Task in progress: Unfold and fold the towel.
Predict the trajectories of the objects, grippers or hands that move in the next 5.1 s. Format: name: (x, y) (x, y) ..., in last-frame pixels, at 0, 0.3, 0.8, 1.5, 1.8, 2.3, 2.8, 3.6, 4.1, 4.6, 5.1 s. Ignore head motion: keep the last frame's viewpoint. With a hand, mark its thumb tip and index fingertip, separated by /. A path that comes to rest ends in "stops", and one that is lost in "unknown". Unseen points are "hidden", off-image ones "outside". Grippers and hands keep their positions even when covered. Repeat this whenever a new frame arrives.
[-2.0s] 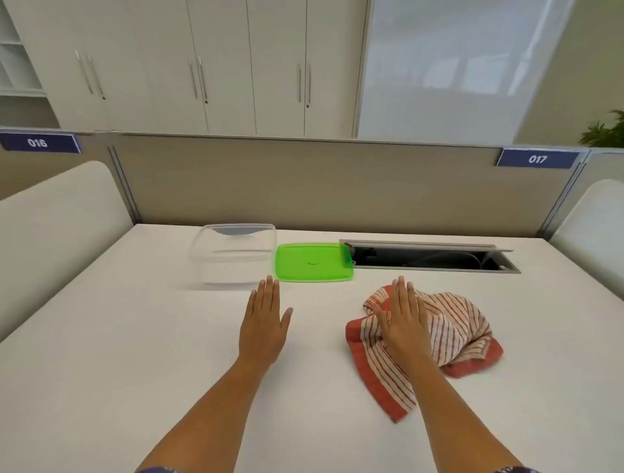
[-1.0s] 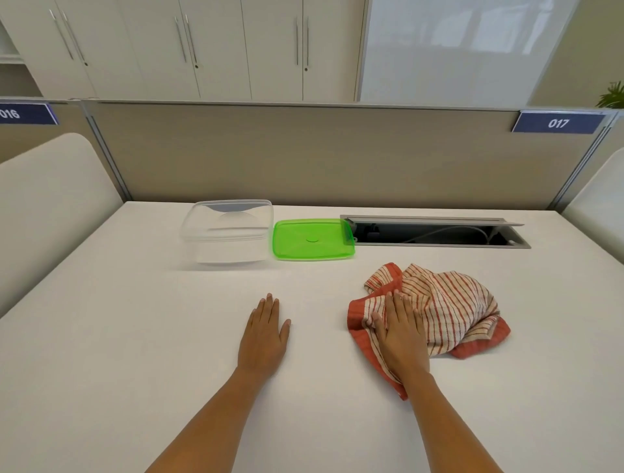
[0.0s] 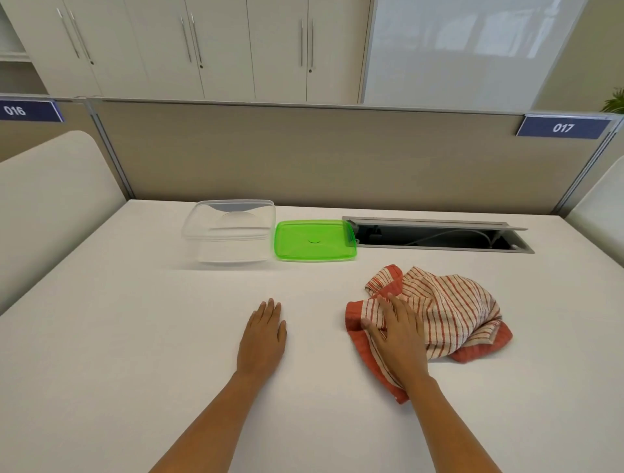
red and white striped towel: (434, 318) (432, 319) (419, 304) (391, 278) (366, 269) (336, 290) (366, 269) (348, 284) (341, 285) (332, 288) (331, 282)
left hand: (282, 322)/(276, 307) (281, 321)/(287, 304) (342, 291)/(333, 265) (328, 262)/(330, 261) (302, 185)/(305, 190) (368, 161)/(380, 149) (289, 211)/(291, 209) (204, 157)/(205, 156) (354, 110)/(357, 113) (339, 107)/(350, 111) (341, 106)/(351, 110)
right hand: (368, 319)/(381, 298) (365, 320)/(363, 310) (376, 252)/(367, 250) (415, 161)/(404, 163) (448, 165)/(434, 167) (384, 143)/(363, 128) (452, 113)/(459, 110) (501, 148)/(508, 138) (374, 112)/(376, 101) (358, 104)/(351, 91) (355, 92)/(351, 86)

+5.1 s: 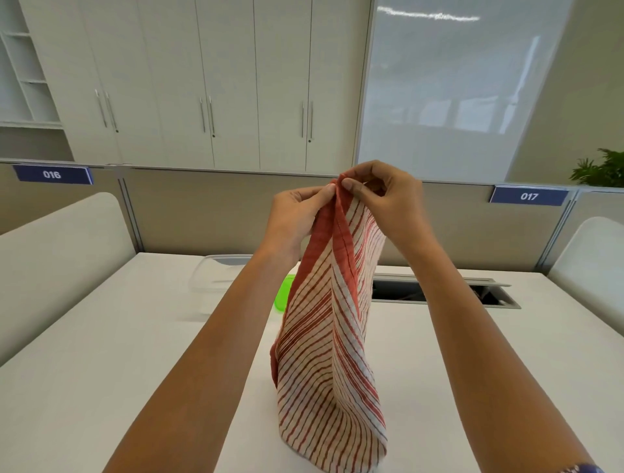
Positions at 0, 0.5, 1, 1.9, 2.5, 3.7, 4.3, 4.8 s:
red and white striped towel: (328, 332) (325, 332) (343, 292) (380, 249) (358, 267) (333, 393) stops
left hand: (335, 187)/(343, 190) (330, 181)/(344, 184) (329, 238)/(328, 230) (322, 280)/(322, 284) (224, 265)/(232, 261) (240, 335)/(237, 337) (239, 340)/(225, 333) (237, 367)/(227, 363)
right hand: (346, 178)/(343, 174) (340, 180)/(335, 167) (387, 124)/(389, 114) (391, 105)/(395, 98) (469, 178)/(471, 183) (422, 327)/(424, 322) (415, 347)/(427, 338) (425, 376)/(429, 384)

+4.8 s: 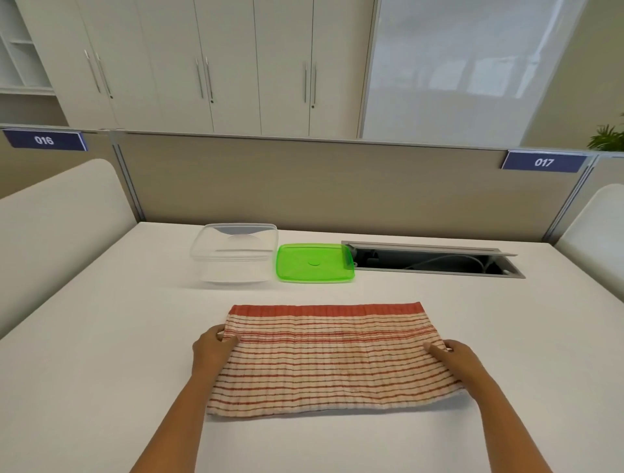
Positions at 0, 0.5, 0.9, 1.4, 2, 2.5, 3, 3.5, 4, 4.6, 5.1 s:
red and white striped towel: (331, 357) (331, 360) (310, 357) (272, 359) (279, 354) stops
left hand: (240, 331)/(230, 328) (227, 336)/(228, 326) (227, 334)/(233, 326) (228, 332)/(238, 327) (225, 333)/(230, 326) (229, 333)/(231, 329) (233, 332)/(231, 326) (235, 330)/(228, 324) (235, 339)/(230, 350) (234, 342)/(224, 354) (215, 334)/(218, 356)
right hand: (425, 342)/(428, 349) (441, 334)/(439, 337) (373, 282)/(371, 286) (272, 294)/(275, 294) (234, 332)/(234, 330) (218, 377)/(225, 370) (301, 359)/(308, 327) (320, 340)/(330, 335) (319, 346)/(329, 329) (272, 402)/(271, 372) (243, 406)/(240, 379)

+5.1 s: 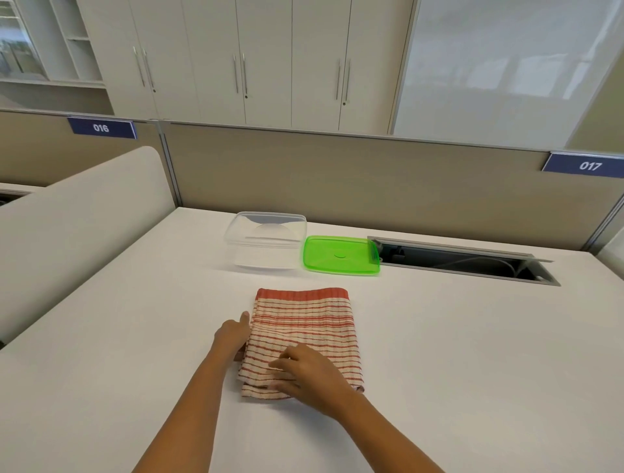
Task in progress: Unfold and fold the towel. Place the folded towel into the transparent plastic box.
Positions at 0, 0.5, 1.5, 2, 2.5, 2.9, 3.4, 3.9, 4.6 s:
red and white striped towel: (302, 339) (302, 341) (303, 346) (286, 346) (285, 334) (290, 315) (287, 292) (309, 286) (303, 292)
left hand: (245, 312)/(246, 333) (244, 313)/(247, 333) (263, 325)/(256, 330) (265, 311)/(263, 321) (273, 305)/(287, 319) (270, 293)/(281, 293) (262, 277)/(269, 272) (268, 275)/(268, 266) (261, 281)/(265, 278)
right hand: (271, 378)/(268, 354) (264, 371)/(261, 363) (353, 329)/(357, 328) (300, 307)/(302, 290) (258, 338)/(262, 325) (304, 307)/(318, 297) (314, 307)/(315, 304) (353, 281)/(349, 277) (342, 307)/(334, 294)

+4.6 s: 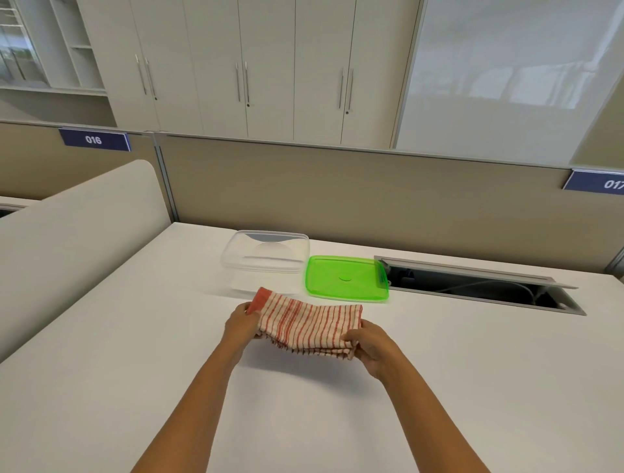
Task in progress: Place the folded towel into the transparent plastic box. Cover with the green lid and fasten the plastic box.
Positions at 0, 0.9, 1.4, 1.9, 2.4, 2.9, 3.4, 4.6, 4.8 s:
red and white striped towel: (305, 326) (277, 219) (273, 235) (273, 243) (274, 244) (274, 250) stops
green plastic lid: (346, 279) (346, 279) (346, 279) (346, 279) (346, 279) (346, 279) (353, 281) (284, 233) (277, 237)
left hand: (259, 312)/(264, 308) (234, 228)/(236, 223) (249, 251)/(245, 242) (258, 267)/(253, 265) (256, 260)/(253, 260) (258, 253)/(257, 252) (264, 261)/(263, 251) (239, 227)/(242, 225) (230, 230)/(230, 222)
right hand: (349, 344)/(340, 328) (309, 233)/(301, 228) (294, 246)/(293, 240) (291, 251)/(289, 249) (296, 247)/(292, 249) (344, 293)/(342, 287) (371, 314)/(359, 298) (329, 240)/(339, 228) (318, 246)/(323, 236)

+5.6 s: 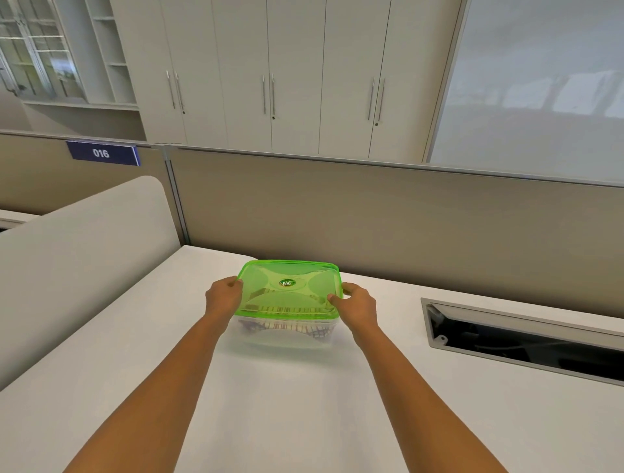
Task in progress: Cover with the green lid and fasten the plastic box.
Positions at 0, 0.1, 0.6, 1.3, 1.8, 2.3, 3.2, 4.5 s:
green plastic lid: (288, 288) (287, 288) (303, 292) stops
transparent plastic box: (287, 317) (286, 317) (302, 323) (303, 325) stops
left hand: (235, 282)/(241, 283) (235, 283)/(241, 283) (253, 287)/(254, 283) (256, 282)/(259, 280) (259, 284)/(257, 283) (262, 285)/(257, 285) (258, 279)/(254, 289) (247, 289)/(256, 276)
right hand: (330, 295)/(340, 286) (329, 296)/(341, 288) (349, 306)/(351, 301) (354, 303)/(350, 307) (354, 309)/(354, 302) (354, 308)/(353, 302) (353, 307)/(351, 307) (359, 303)/(361, 287)

